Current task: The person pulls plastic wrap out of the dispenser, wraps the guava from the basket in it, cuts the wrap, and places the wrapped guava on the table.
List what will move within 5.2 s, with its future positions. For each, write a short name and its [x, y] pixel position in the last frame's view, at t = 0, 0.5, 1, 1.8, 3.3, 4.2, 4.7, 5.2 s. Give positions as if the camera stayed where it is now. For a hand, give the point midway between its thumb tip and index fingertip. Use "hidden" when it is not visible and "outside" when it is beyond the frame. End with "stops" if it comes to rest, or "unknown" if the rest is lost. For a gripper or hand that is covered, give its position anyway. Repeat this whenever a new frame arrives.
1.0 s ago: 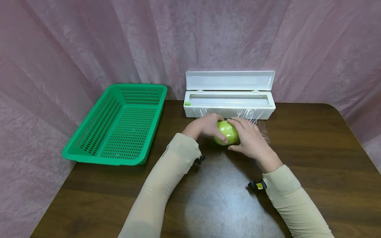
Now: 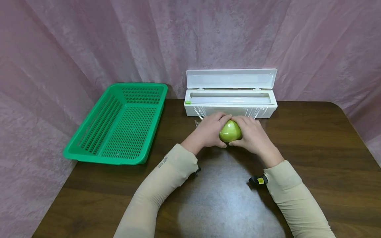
left hand: [227, 130] [226, 129] [225, 129] [225, 126] [224, 134] [223, 137] [224, 132] [224, 133]

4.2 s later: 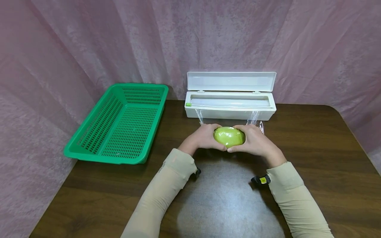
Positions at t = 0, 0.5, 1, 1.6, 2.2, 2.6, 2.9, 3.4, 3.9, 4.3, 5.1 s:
green guava: [229, 137] [230, 135] [230, 134] [230, 133] [230, 132] [229, 130] [229, 130] [229, 132] [217, 131] stops
clear plastic wrap sheet: [230, 122] [231, 121] [230, 121] [230, 120] [230, 120] [229, 119] [229, 119] [228, 120] [228, 125] [210, 123] [210, 123]
left hand: [223, 139] [224, 133] [223, 135] [223, 134] [223, 132] [222, 129] [222, 128] [222, 129] [211, 116] [192, 104] [191, 103]
right hand: [227, 140] [228, 137] [229, 134] [229, 134] [229, 132] [230, 130] [230, 128] [226, 124] [216, 114] [207, 109] [192, 102]

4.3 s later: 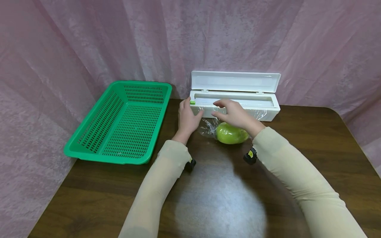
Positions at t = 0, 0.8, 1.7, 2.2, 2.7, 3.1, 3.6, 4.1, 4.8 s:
small green slide cutter: [192, 102] [192, 102] [192, 103] [194, 103] [195, 103] [196, 103] [197, 103] [197, 104] [202, 104]
right hand: [211, 109] [196, 101] [192, 104] [194, 104] [195, 104] [197, 104] [197, 105] [198, 104] [202, 105]

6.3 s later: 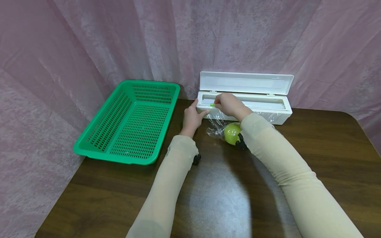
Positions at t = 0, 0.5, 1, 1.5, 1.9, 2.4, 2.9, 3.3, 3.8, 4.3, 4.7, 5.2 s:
small green slide cutter: [213, 104] [213, 104] [214, 105] [214, 105] [215, 105] [216, 105] [217, 105] [217, 105] [218, 105] [218, 105] stops
right hand: [213, 106] [213, 106] [214, 106] [214, 107] [215, 106] [216, 107] [217, 107] [217, 107] [218, 107] stops

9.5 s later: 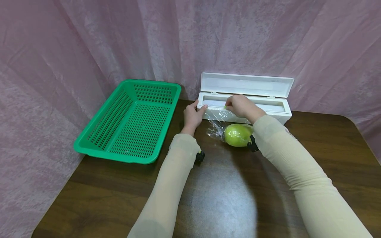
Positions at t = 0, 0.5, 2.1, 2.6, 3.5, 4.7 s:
small green slide cutter: [226, 107] [227, 107] hidden [231, 107] [233, 108] [235, 109]

